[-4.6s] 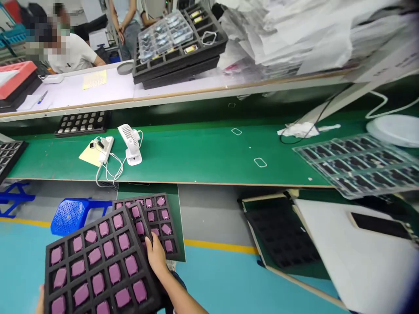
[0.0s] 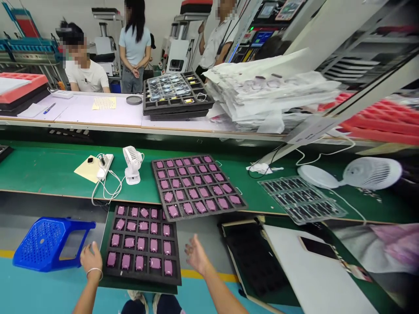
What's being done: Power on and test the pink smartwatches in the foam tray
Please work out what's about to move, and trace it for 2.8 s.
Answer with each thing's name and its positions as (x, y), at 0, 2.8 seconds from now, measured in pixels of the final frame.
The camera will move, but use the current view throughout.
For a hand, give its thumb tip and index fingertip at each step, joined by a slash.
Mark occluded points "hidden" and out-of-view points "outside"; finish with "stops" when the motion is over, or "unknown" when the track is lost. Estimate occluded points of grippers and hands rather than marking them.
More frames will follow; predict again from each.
black foam tray of pink watches: (141, 242) (53, 179)
left hand: (96, 240)/(97, 240) (7, 174)/(11, 176)

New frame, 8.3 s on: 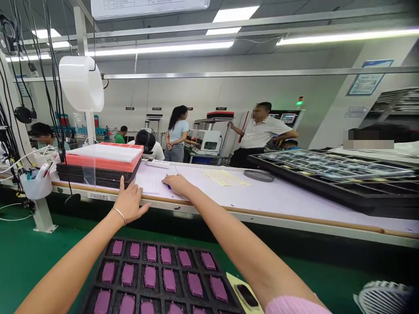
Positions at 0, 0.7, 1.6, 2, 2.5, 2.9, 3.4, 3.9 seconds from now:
blue pen: hidden (180, 163) (177, 166) (178, 166) (178, 165) (179, 165) (178, 164) (191, 181)
left hand: (150, 201)/(145, 190) (176, 209)/(166, 187) (154, 200)/(161, 188) (156, 200)/(161, 189) (156, 199)/(161, 188) (156, 199)/(161, 188) (156, 199)/(161, 187) (154, 203)/(157, 186)

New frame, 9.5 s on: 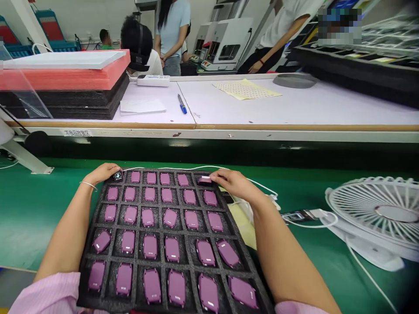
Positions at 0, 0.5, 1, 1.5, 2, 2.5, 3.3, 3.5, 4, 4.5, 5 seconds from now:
white charging cable: (167, 168) (169, 168) (167, 166) (171, 161) (173, 164) (173, 164) (172, 165) (173, 164) (174, 161) (180, 163) (177, 161)
white charging cable: (211, 178) (212, 175) (202, 174) (189, 181) (190, 173) (188, 177) (186, 175) (188, 177) (188, 172) (168, 181) (169, 174)
left hand: (124, 168)/(122, 173) (126, 169)/(122, 175) (128, 168)/(126, 169) (136, 181)/(138, 175) (137, 170)/(136, 176) (137, 170)/(136, 175) (137, 170)/(136, 177) (137, 170)/(136, 177) (151, 177)/(152, 178) (154, 175)/(154, 170) (150, 170)/(150, 177)
right hand: (210, 177)/(208, 182) (208, 174)/(202, 176) (204, 174)/(201, 177) (191, 179)/(186, 181) (190, 176)/(185, 176) (184, 177)/(184, 176) (184, 176)/(184, 177) (191, 176)/(184, 176) (185, 171)/(185, 180) (169, 180)/(165, 180) (173, 174)/(169, 177)

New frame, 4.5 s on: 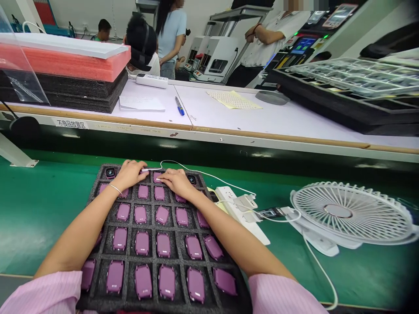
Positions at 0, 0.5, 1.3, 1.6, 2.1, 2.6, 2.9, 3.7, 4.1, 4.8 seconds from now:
white charging cable: (174, 162) (171, 161) (169, 160) (174, 160) (174, 159) (151, 171) (154, 171) (157, 168) (153, 168) (164, 163)
white charging cable: (161, 180) (162, 172) (168, 169) (201, 191) stops
left hand: (148, 173)/(148, 168) (144, 168)/(143, 174) (144, 170)/(144, 176) (144, 169)/(144, 176) (144, 168)/(146, 169) (109, 183)/(108, 184) (106, 194)/(109, 190) (113, 181)/(110, 186) (110, 178)/(107, 182) (128, 181)/(127, 179)
right hand: (162, 179)/(158, 178) (166, 173)/(162, 176) (173, 170)/(169, 171) (204, 188)/(200, 190) (209, 193)/(202, 193) (205, 195)/(198, 194) (205, 193)/(199, 193) (205, 191)/(200, 192) (204, 193)/(199, 193) (206, 190)/(201, 192)

